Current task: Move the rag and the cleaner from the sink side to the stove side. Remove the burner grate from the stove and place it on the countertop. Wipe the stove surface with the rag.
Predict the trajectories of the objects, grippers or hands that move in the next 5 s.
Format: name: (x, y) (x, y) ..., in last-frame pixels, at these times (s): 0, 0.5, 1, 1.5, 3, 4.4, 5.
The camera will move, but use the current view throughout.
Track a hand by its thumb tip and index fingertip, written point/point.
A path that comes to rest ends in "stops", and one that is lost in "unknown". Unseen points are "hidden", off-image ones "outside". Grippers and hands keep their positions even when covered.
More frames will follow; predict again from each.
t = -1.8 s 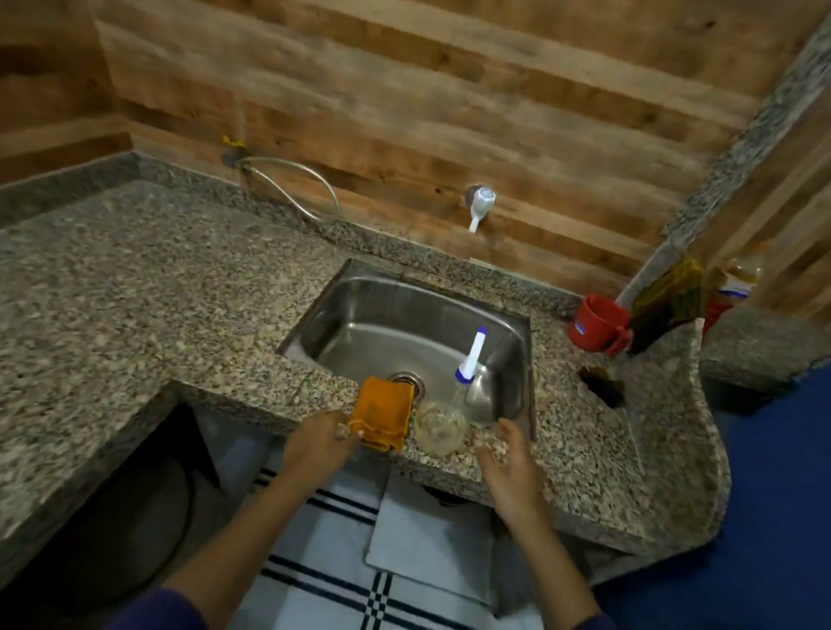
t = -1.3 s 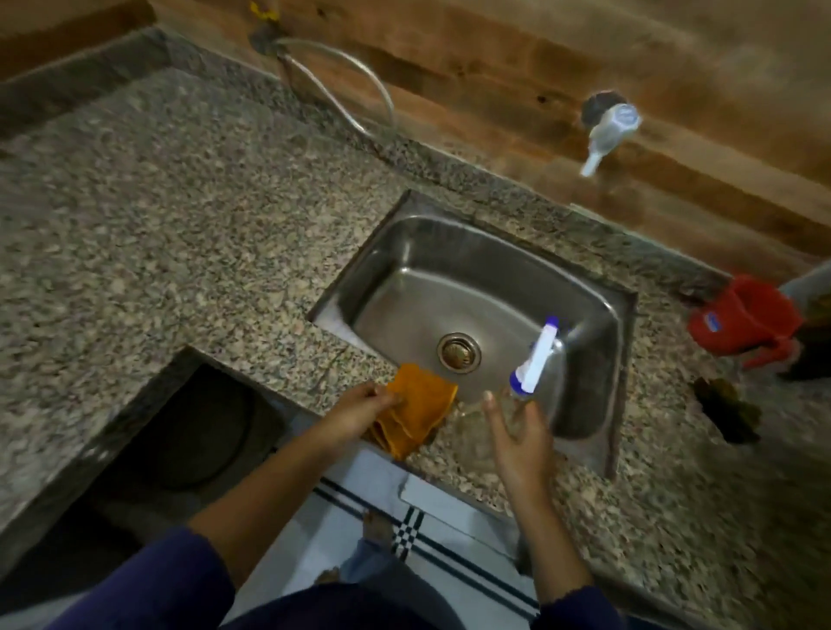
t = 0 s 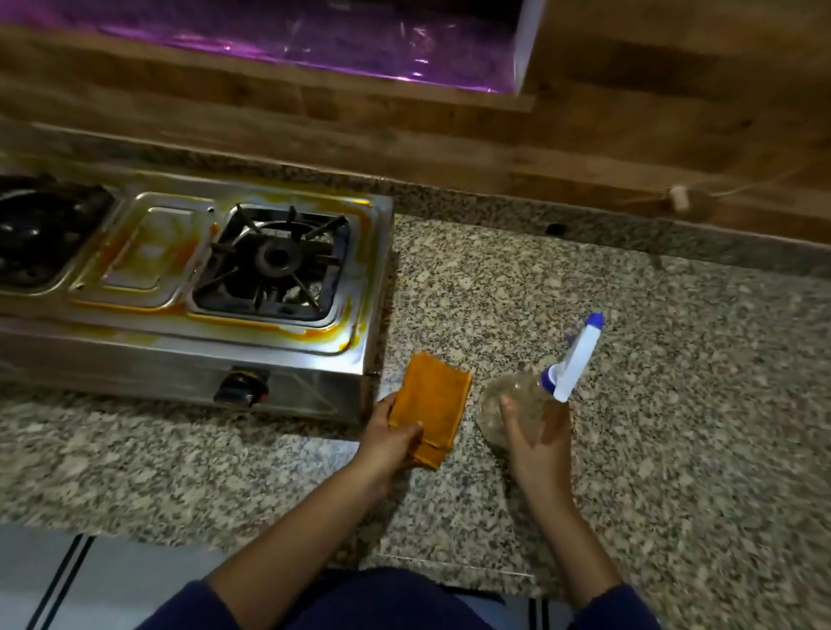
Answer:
black square burner grate: (32, 231) (32, 231) (32, 231) (32, 231) outside outside outside
black square burner grate: (275, 261) (275, 261) (275, 261) (275, 261) (177, 223) outside outside
left hand: (418, 420)/(404, 395) (428, 445)/(400, 413) (333, 382)/(344, 368) (19, 288)/(32, 279) outside outside outside
right hand: (504, 400)/(532, 375) (505, 414)/(539, 374) (387, 380)/(383, 372) (307, 285)/(322, 279) (174, 249)/(184, 243) outside outside

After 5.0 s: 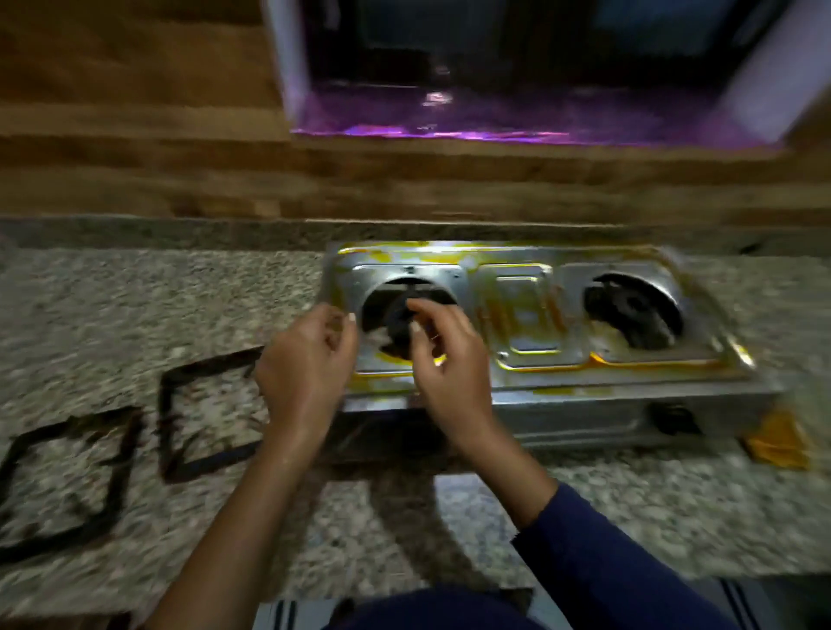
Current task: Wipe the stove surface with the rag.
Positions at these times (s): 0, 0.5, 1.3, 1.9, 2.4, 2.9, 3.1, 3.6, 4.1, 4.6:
orange rag: (776, 439) (768, 422) (709, 345) (608, 365) (705, 364) (664, 272) (654, 259) (545, 258) (578, 354) (537, 340)
left hand: (347, 316)/(338, 325) (738, 444)/(735, 423) (701, 438)/(703, 412) (664, 408)/(658, 384) (697, 378)/(698, 361) (674, 403)/(690, 385) (680, 398)/(694, 384) (678, 412)/(693, 382) (547, 441)/(537, 400) (513, 427)/(520, 404)
right hand: (420, 325)/(410, 303) outside (757, 342)/(748, 315) (645, 376)/(624, 339) (743, 368)/(740, 336) (682, 270)/(687, 247) (668, 256)/(671, 234) (562, 259)/(553, 232) (613, 366)/(580, 339) (522, 331)/(558, 312)

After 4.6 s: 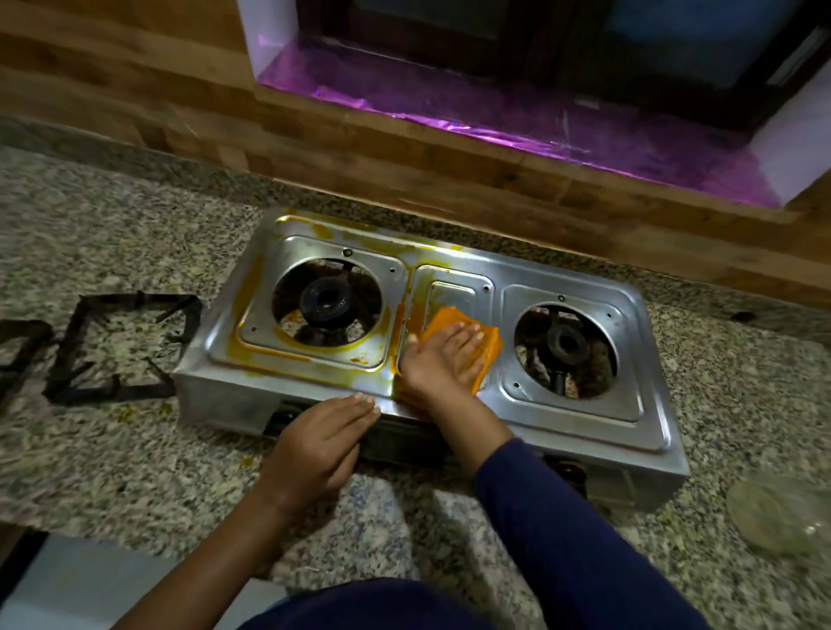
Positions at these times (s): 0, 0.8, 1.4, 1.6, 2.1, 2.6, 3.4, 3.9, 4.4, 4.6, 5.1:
orange rag: (454, 351) (396, 321) (299, 379) (231, 350) (257, 225) (178, 322) (367, 227) (257, 219) (407, 247) (323, 225) (182, 330)
left hand: (354, 432)/(374, 410) (344, 430)/(369, 411) (171, 395)/(192, 366) (155, 392)/(185, 370) (153, 388)/(182, 366) (119, 327)/(135, 308) (237, 300)/(231, 260) (240, 300)/(233, 259) (239, 302)/(231, 260) (236, 297)/(232, 259) (157, 244)/(187, 240)
right hand: (414, 337)/(463, 325) (392, 335)/(385, 307) (312, 381)/(327, 334) (234, 347)/(271, 313) (257, 216)/(302, 203) (189, 340)/(199, 295) (369, 225)/(399, 214) (249, 223)/(257, 195) (415, 239)/(449, 224) (321, 220)/(353, 202) (177, 345)/(187, 308)

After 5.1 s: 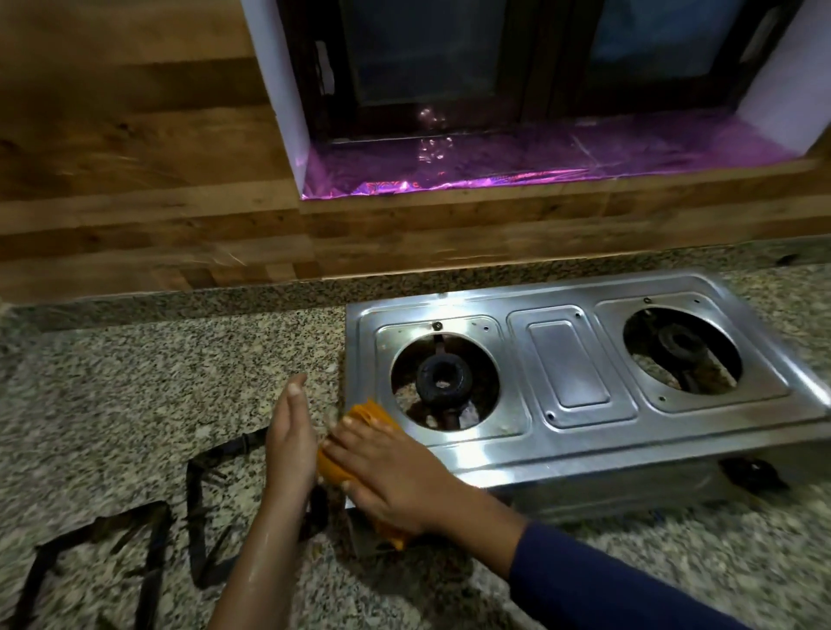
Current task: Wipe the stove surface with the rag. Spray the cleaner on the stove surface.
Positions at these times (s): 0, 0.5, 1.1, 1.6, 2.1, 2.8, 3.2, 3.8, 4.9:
orange rag: (366, 465) (696, 425) (523, 444) (813, 409) (707, 294) outside outside outside outside
left hand: (296, 384)/(306, 367) (388, 411)/(363, 384) (524, 379)/(490, 352) (734, 396)/(684, 364) (727, 400)/(680, 371) outside/(799, 385) outside/(803, 391) outside (736, 457)/(685, 415)
right hand: (346, 480)/(331, 437) (680, 415)/(679, 388) (505, 472)/(491, 428) (809, 398)/(800, 360) (698, 290)/(695, 263) outside outside outside outside

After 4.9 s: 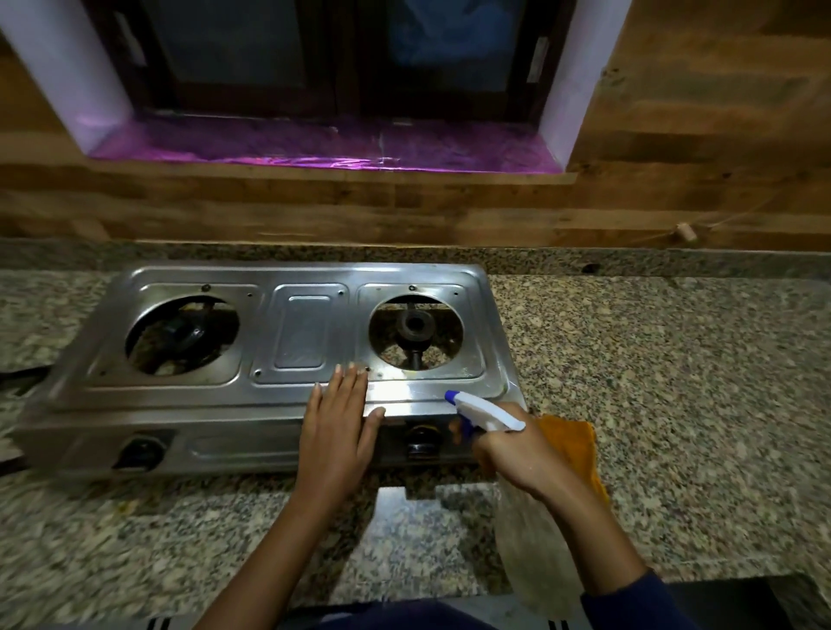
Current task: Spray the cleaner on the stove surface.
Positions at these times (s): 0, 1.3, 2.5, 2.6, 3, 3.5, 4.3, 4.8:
clear spray bottle with white and blue nozzle: (522, 507) (221, 471) (177, 457) (195, 451) (300, 457) (414, 477) (611, 446) (637, 393)
left hand: (376, 407)/(364, 374) (65, 432)/(33, 402) (102, 399)/(84, 370) (108, 394)/(92, 367) (206, 390)/(196, 363) (318, 392)/(308, 370) (433, 397)/(413, 367) (432, 402)/(412, 371)
right hand: (480, 454)/(449, 422) (177, 434)/(164, 425) (167, 402)/(162, 391) (187, 394)/(182, 381) (292, 387)/(287, 379) (414, 407)/(412, 390) (620, 398)/(622, 367) (652, 348)/(666, 335)

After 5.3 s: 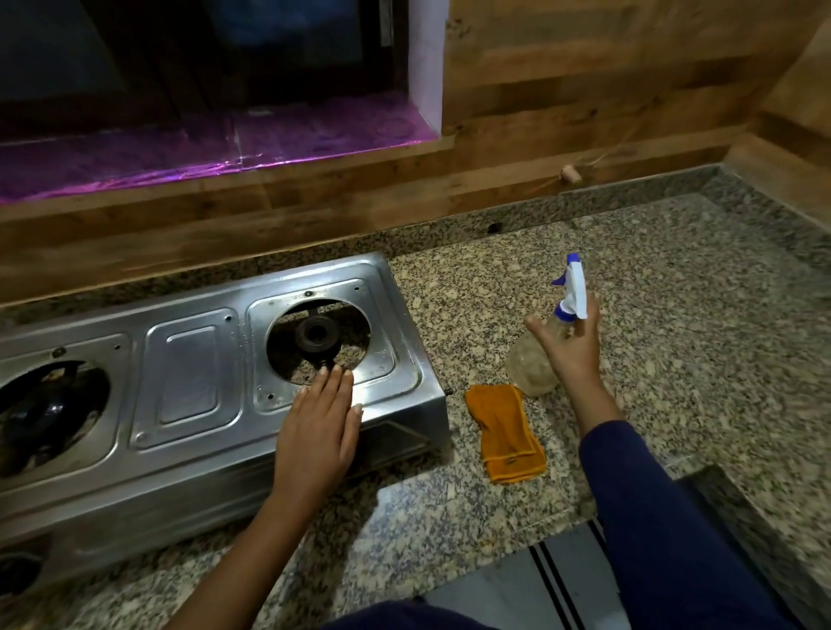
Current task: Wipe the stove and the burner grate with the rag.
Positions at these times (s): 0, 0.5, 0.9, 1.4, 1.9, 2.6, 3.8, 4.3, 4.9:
orange rag: (505, 431) (491, 413) (438, 369) (316, 405) (252, 440) (360, 272) (186, 383) (138, 326) (50, 488)
left hand: (357, 406)/(347, 374) (357, 410)/(345, 375) (282, 415)/(267, 379) (187, 438)/(180, 409) (152, 403)/(160, 374) (237, 391)/(232, 360) (85, 483)/(86, 454) (77, 483)/(74, 450) outside
right hand: (530, 317)/(578, 290) (489, 428)/(487, 412) (436, 349)/(441, 320) (294, 396)/(309, 359) (239, 438)/(247, 404) (341, 265)/(355, 246) (159, 381)/(185, 340) (111, 326)/(115, 296) (18, 499)/(26, 447)

